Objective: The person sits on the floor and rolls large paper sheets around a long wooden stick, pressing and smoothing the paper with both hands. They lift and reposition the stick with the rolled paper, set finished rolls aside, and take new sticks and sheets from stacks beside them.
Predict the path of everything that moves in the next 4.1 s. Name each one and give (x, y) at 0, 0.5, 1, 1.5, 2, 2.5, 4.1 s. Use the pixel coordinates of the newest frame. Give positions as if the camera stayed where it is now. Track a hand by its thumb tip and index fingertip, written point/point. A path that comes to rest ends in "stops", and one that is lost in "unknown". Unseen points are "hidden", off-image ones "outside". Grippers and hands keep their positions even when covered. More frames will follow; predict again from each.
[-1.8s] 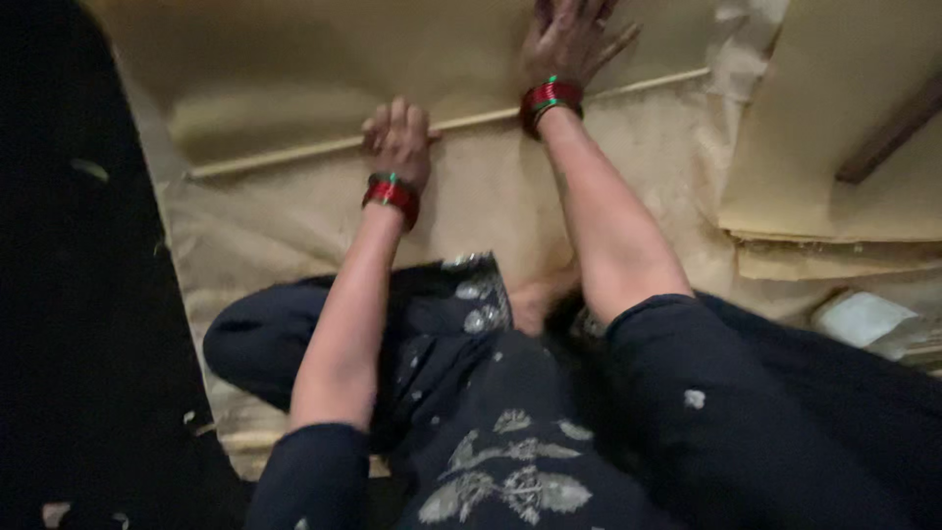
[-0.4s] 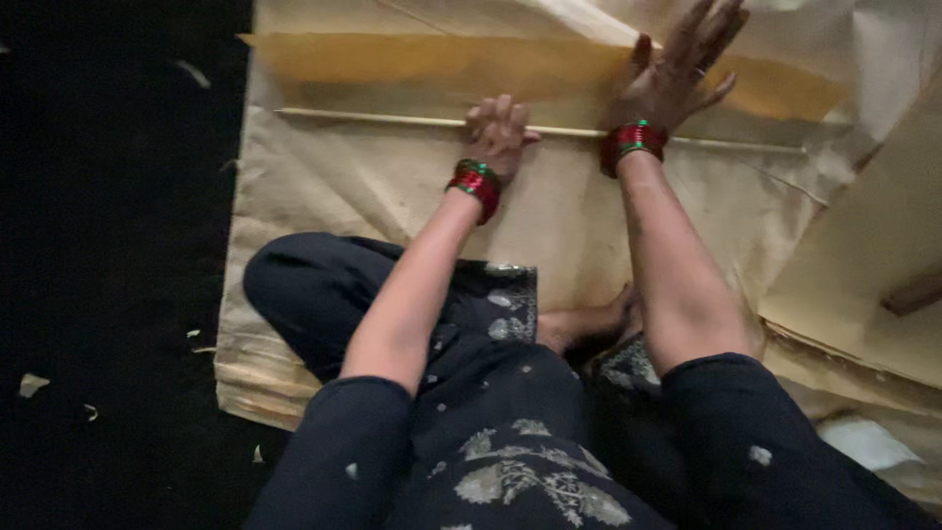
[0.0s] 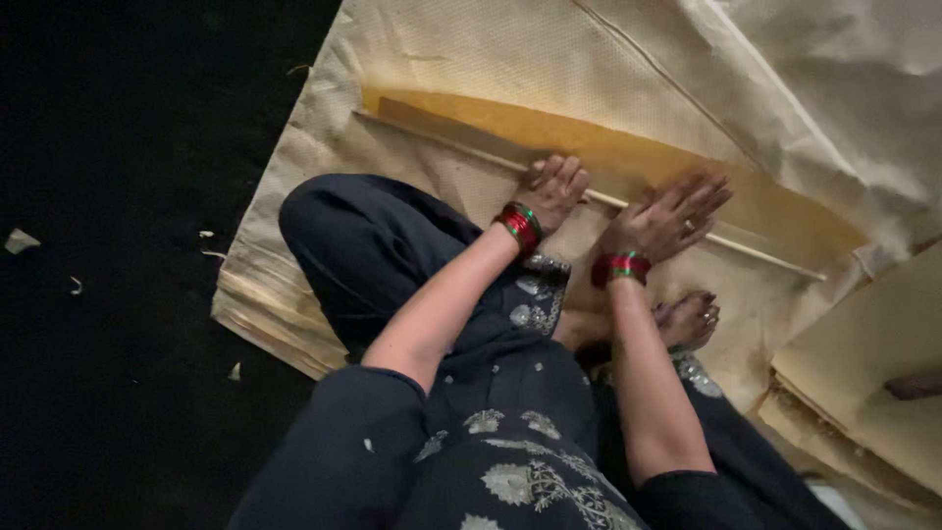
tan paper sheet rolled into a thin stick: (589, 191) (602, 159) (567, 197) (590, 161) (618, 104) (621, 60) (571, 81)
left hand: (589, 197)/(590, 171) (606, 167)/(611, 129) (610, 158)/(609, 92) (599, 94)/(582, 32) (637, 29)/outside (606, 75)/(619, 28) (512, 63)/(498, 33)
right hand: (652, 182)/(708, 165) (690, 122)/(760, 102) (616, 155)/(690, 142) (620, 106)/(684, 82) (631, 69)/(701, 36) (678, 23)/outside (764, 71)/(843, 52)

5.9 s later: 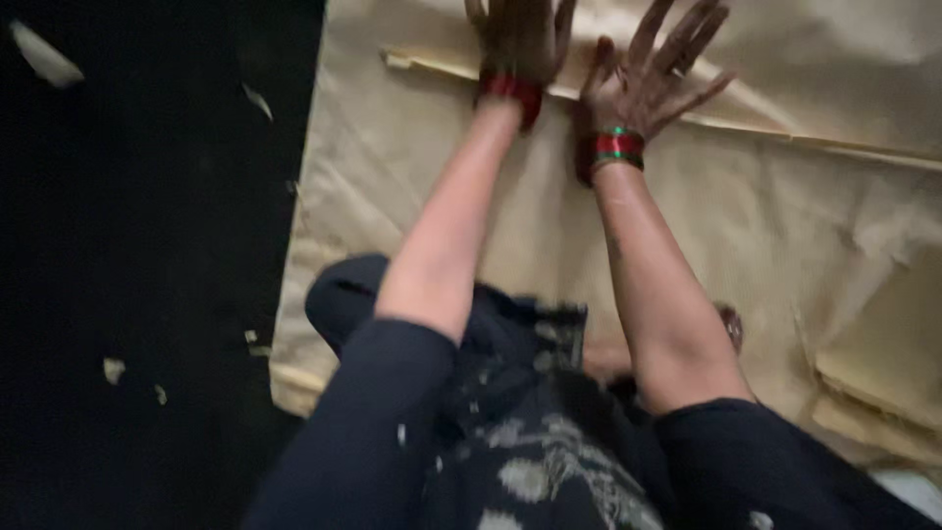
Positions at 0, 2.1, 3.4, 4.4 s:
tan paper sheet rolled into a thin stick: (677, 116) (679, 85) (685, 49) (583, 175)
left hand: (576, 22)/outside (548, 68)/(533, 30) outside (517, 160)/(507, 135)
right hand: (607, 22)/outside outside outside (711, 219)/(730, 188)

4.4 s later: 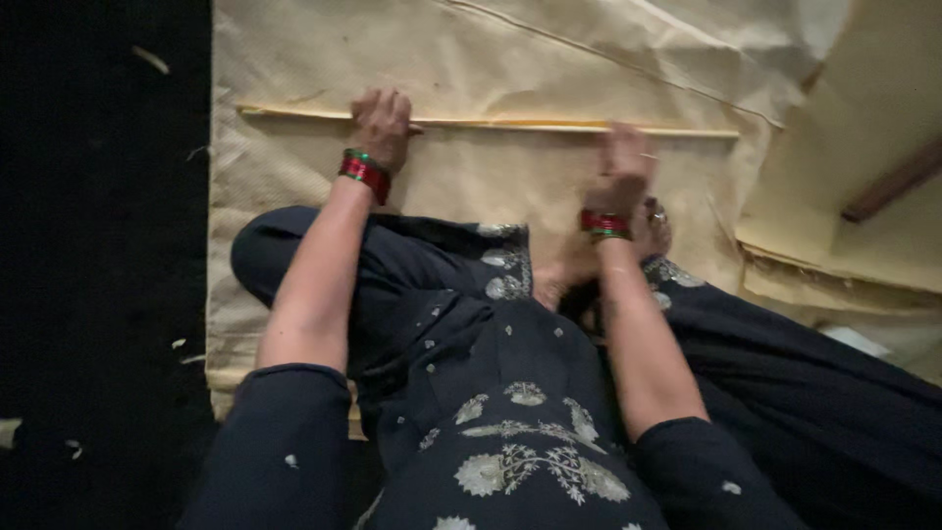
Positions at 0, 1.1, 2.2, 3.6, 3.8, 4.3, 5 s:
tan paper sheet rolled into a thin stick: (489, 124) (463, 102) (434, 92) (518, 70) stops
small white plastic glue container: (857, 343) (857, 343) (814, 342) hidden hidden hidden hidden
left hand: (427, 122)/(412, 97) (428, 136)/(448, 105) (402, 130)/(413, 85) (553, 92)/(544, 66) (559, 93)/(553, 71) stops
right hand: (607, 143)/(615, 111) (615, 196)/(685, 156) (753, 319)/(778, 323) (305, 29)/(274, 55) (314, 37)/(288, 59) (346, 27)/(267, 40) (346, 28)/(280, 33)

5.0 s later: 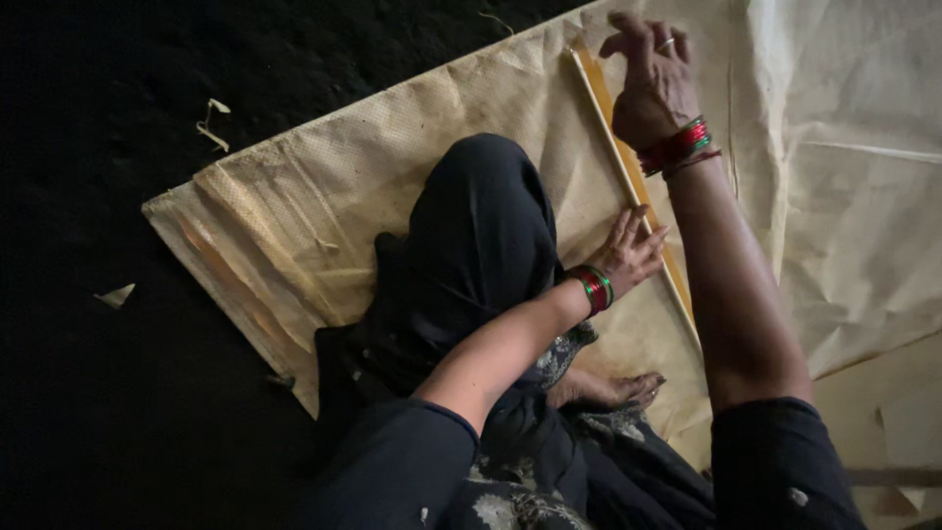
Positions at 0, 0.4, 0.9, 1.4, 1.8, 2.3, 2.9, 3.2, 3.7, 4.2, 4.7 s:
tan paper sheet rolled into a thin stick: (645, 221) (642, 219) (643, 219) (636, 216) (631, 217) (621, 216) (610, 215) (603, 202) (594, 192) (588, 189) (581, 188)
left hand: (648, 263)/(660, 244) (645, 264)/(659, 243) (644, 264)/(658, 242) (636, 264)/(660, 247) (630, 260)/(653, 239) (617, 259)/(652, 248) (597, 253)/(639, 244) (589, 251)/(631, 243) (585, 246)/(625, 239) (576, 240)/(614, 233) (562, 229)/(599, 225)
right hand: (631, 86)/(603, 32) (638, 127)/(614, 83) (644, 122)/(608, 107) (657, 162)/(625, 147) (668, 224)/(638, 205) (672, 229)/(636, 214) (677, 279)/(644, 257) (673, 277)/(643, 256) (674, 304)/(652, 288) (698, 348)/(670, 326) (692, 361)/(671, 337)

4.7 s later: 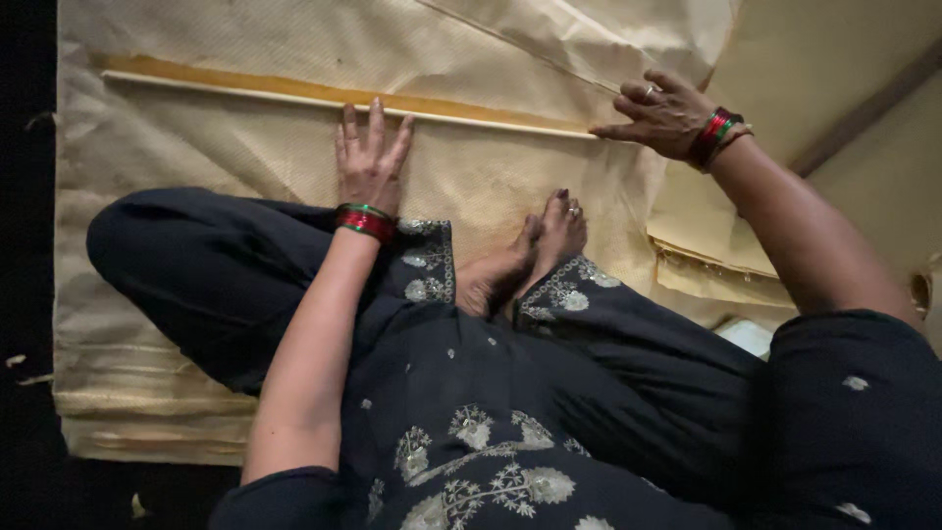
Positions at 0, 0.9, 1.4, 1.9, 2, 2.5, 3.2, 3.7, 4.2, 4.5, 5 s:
tan paper sheet rolled into a thin stick: (361, 107) (379, 120) (347, 113) (373, 118) (376, 119) (383, 126) stops
small white plastic glue container: (746, 337) (720, 360) (720, 352) (742, 351) stops
left hand: (392, 153)/(411, 116) (321, 156)/(338, 126) (322, 154)/(347, 120) (359, 164)/(381, 114) (362, 165)/(386, 116) (376, 165)/(402, 125) (374, 171)/(404, 130) (381, 168)/(407, 130) stops
right hand: (632, 128)/(592, 129) (713, 364)/(723, 375) (681, 348)/(700, 352) (683, 255)/(693, 231) (632, 217)/(639, 184) (553, 184)/(575, 148) (556, 182)/(582, 148) (640, 188)/(619, 158) (651, 159)/(612, 155) (665, 167)/(629, 161) (608, 146)/(573, 141)

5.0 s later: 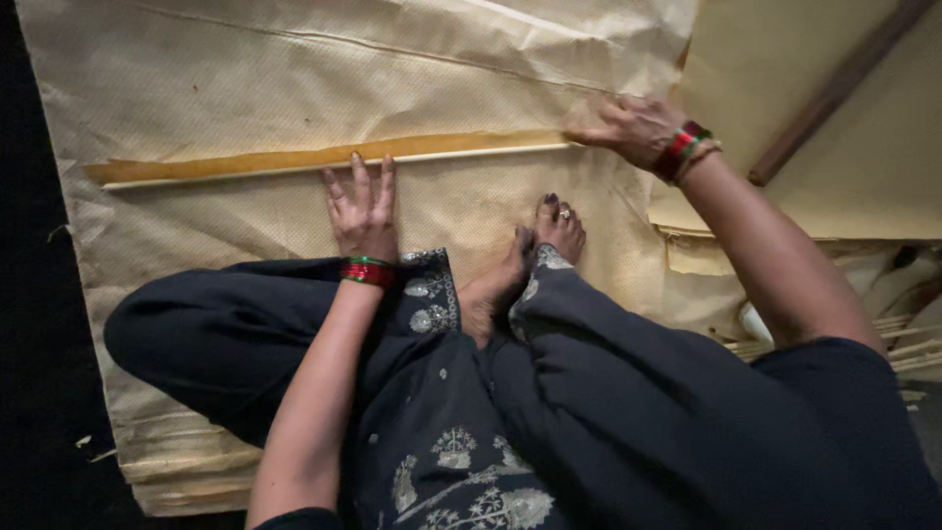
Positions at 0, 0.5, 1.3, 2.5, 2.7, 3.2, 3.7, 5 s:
tan paper sheet rolled into a thin stick: (361, 163) (369, 161) (375, 160) (390, 124) (403, 104) (394, 22) (389, 204) (387, 211)
left hand: (372, 198)/(388, 157) (377, 195)/(390, 155) (373, 196)/(391, 155) (330, 49)/outside (319, 60)/(263, 14) (360, 27)/outside (361, 211)/(341, 182) (370, 192)/(320, 155)
right hand: (594, 130)/(556, 132) (562, 133)/(529, 131) (513, 157)/(492, 146) (437, 99)/(479, 43) (435, 49)/outside outside (557, 196)/(593, 156) (533, 202)/(574, 165)

